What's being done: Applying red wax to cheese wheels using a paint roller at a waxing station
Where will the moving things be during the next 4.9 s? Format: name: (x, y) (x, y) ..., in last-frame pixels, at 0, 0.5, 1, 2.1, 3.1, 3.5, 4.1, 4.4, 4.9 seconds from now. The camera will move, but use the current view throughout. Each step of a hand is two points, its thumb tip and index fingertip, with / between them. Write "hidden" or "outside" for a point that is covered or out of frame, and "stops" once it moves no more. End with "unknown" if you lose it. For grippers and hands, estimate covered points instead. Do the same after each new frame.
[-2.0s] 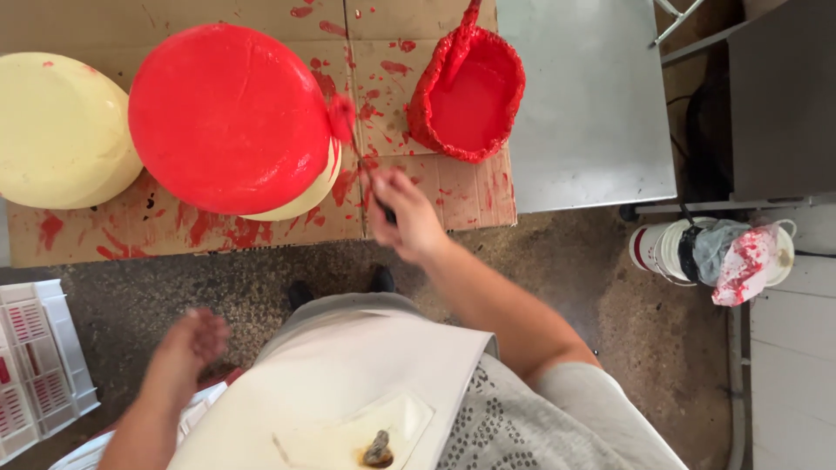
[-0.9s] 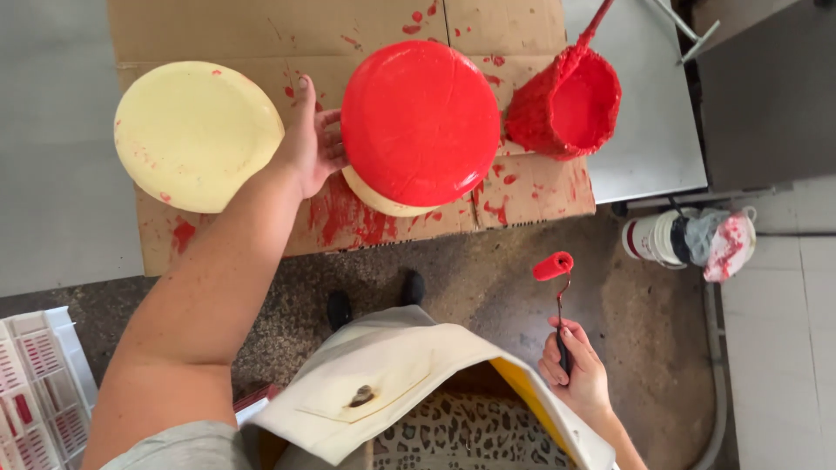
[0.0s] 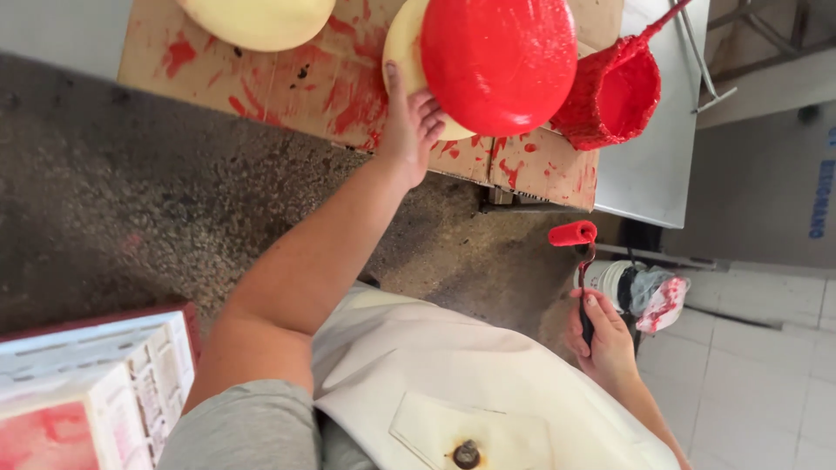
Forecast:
small red paint roller: (583, 268) (571, 225) (488, 169) (623, 116) outside (593, 51) (660, 126) (640, 132) (613, 141)
red waxed cheese wheel: (498, 60) (505, 59) (496, 40) stops
pale yellow cheese wheel: (415, 72) (419, 74) (416, 36) stops
left hand: (387, 70)/(448, 86) (390, 98)/(459, 107) (342, 65)/(394, 86) (320, 144)/(342, 156) (338, 123)/(358, 141) (356, 121)/(376, 137) (368, 145)/(381, 159) (366, 157)/(376, 169) (369, 164)/(378, 174)
right hand: (588, 298)/(574, 294) (582, 242)/(574, 262) (503, 191)/(503, 208) (635, 176)/(603, 199) (533, 35)/(539, 33) (601, 93)/(591, 75) (647, 165)/(638, 160) (621, 162)/(612, 162) (591, 167)/(585, 167)

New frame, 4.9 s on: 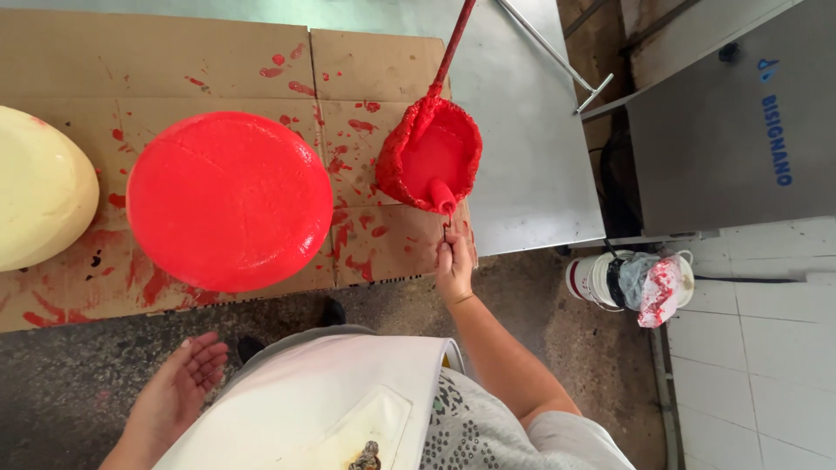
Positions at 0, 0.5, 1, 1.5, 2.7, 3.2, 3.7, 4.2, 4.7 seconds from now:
small red paint roller: (448, 219) (444, 220) (412, 242) (412, 242) hidden hidden hidden hidden hidden
red waxed cheese wheel: (229, 201) (229, 201) (229, 201) (242, 214) outside outside outside outside outside
left hand: (186, 341)/(214, 337) (142, 315)/(189, 309) (132, 274)/(203, 261) (141, 278)/(204, 247) outside outside outside outside outside
right hand: (446, 244)/(442, 244) (445, 245)/(443, 239) (408, 195)/(384, 184) (252, 96)/(246, 153) outside outside outside outside outside

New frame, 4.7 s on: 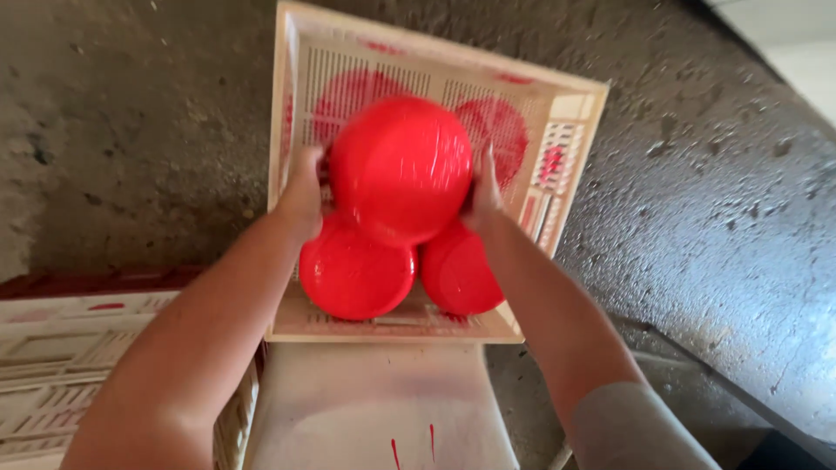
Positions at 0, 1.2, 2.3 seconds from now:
red waxed cheese wheel: (401, 170) (372, 113) (372, 113)
left hand: (323, 149)/(336, 160) outside/(314, 439) outside
right hand: (492, 149)/(452, 147) (449, 455)/(442, 443) outside

